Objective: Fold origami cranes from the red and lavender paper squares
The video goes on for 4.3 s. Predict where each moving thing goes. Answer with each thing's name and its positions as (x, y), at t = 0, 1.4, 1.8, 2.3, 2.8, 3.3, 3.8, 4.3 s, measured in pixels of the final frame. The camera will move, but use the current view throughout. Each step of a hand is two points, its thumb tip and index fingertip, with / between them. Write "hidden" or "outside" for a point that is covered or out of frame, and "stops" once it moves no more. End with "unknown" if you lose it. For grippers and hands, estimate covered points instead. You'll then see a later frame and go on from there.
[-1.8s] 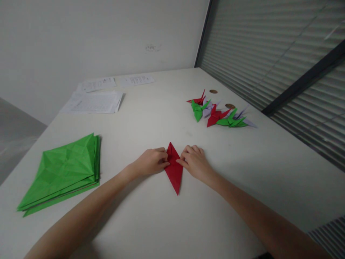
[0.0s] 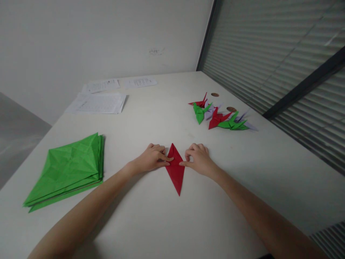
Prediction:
folded red origami paper: (176, 168) (176, 167) (174, 167) (176, 157) (176, 154) (177, 156) (175, 156) (178, 165)
left hand: (170, 165)/(173, 161) (169, 164)/(174, 158) (169, 163)/(174, 145) (173, 165)/(171, 162) (176, 165)/(174, 151) (167, 164)/(171, 165) (175, 166)/(175, 155) (171, 162)/(177, 161)
right hand: (181, 163)/(188, 161) (190, 158)/(183, 162) (185, 158)/(174, 156) (183, 163)/(182, 162) (185, 155)/(179, 149) (188, 154)/(183, 153) (184, 158)/(181, 158) (181, 159)/(178, 158)

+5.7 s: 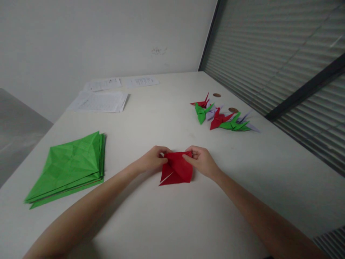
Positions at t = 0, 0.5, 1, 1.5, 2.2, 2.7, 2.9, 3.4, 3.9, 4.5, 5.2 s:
folded red origami paper: (176, 168) (175, 162) (174, 166) (173, 165) (172, 164) stops
left hand: (167, 161)/(174, 159) (171, 158)/(175, 153) (169, 159)/(169, 163) (170, 158)/(173, 160) (169, 157)/(172, 159) (172, 155)/(172, 158) (166, 160)/(172, 158) (170, 160)/(173, 159) (175, 154)/(175, 160) (171, 162)/(175, 156) (173, 150)/(174, 153)
right hand: (182, 156)/(184, 156) (185, 153)/(187, 153) (182, 157)/(184, 157) (181, 156)/(184, 159) (185, 155)/(188, 154) (186, 152)/(189, 153) (188, 151)/(188, 150) (185, 154)/(187, 152) stops

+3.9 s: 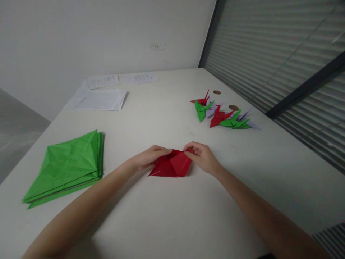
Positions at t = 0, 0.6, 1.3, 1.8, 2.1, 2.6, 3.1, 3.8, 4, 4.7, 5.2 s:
folded red origami paper: (172, 163) (172, 162) (173, 161) (177, 161) (179, 159) (181, 164) (181, 174) (179, 171) (179, 168) (177, 164) (175, 165)
left hand: (174, 152)/(175, 158) (170, 161)/(175, 154) (173, 149)/(174, 152) (175, 155)/(176, 147) (175, 150)/(176, 144) (177, 160)/(182, 159) (183, 165)/(184, 168) (180, 163)/(181, 156) (178, 161)/(178, 154) (176, 154)/(173, 154) (178, 154)/(178, 154)
right hand: (184, 152)/(184, 152) (184, 154)/(184, 152) (185, 153)/(185, 151) (185, 149)/(185, 148) (184, 154)/(183, 142) (186, 153)/(185, 148) (184, 160)/(187, 163) (185, 156)/(184, 161) (185, 156)/(184, 157) (187, 147)/(187, 149) (187, 148)/(187, 148)

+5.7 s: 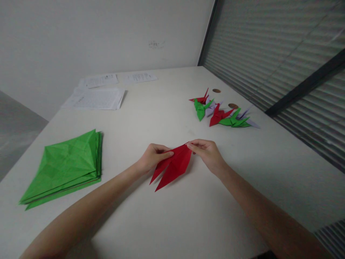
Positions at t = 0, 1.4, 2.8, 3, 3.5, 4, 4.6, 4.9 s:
folded red origami paper: (174, 164) (174, 173) (174, 177) stops
right hand: (186, 145)/(185, 146) (181, 149)/(183, 152) (179, 154)/(179, 155) (178, 154)/(178, 155) (179, 153)/(178, 155) (180, 150)/(177, 154) (178, 153)/(179, 155) (179, 152)/(178, 155)

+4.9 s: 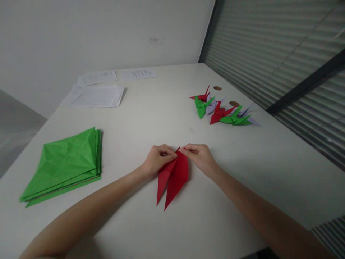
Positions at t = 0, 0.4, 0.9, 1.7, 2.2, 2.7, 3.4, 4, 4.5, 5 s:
folded red origami paper: (174, 176) (174, 176) (175, 177) (175, 177) (175, 177) (176, 177) (175, 179) (176, 184) (174, 177) (178, 163)
left hand: (178, 155)/(178, 157) (178, 156)/(178, 158) (179, 156)/(178, 158) (178, 156)/(179, 158) (178, 155)/(178, 159) (178, 155)/(179, 159) (180, 156)/(179, 160) (179, 156)/(179, 162) (179, 151)/(179, 154) (181, 151)/(180, 146)
right hand: (179, 150)/(178, 153) (179, 150)/(179, 152) (179, 151)/(178, 152) (180, 149)/(178, 154) (179, 152)/(178, 153) (180, 150)/(180, 151) (178, 152)/(180, 153) (177, 154)/(179, 155) (179, 151)/(181, 152) (188, 140)/(189, 142)

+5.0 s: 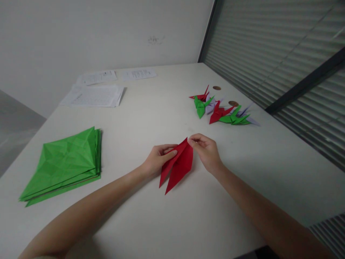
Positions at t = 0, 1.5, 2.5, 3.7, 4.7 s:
folded red origami paper: (177, 163) (172, 176) (175, 181) (176, 179) (175, 183)
left hand: (180, 150)/(180, 145) (183, 160)/(174, 150) (183, 155)/(179, 161) stops
right hand: (187, 140)/(189, 141) (179, 151)/(179, 144) (179, 154)/(180, 146) (179, 150)/(179, 152) (178, 153)/(180, 154)

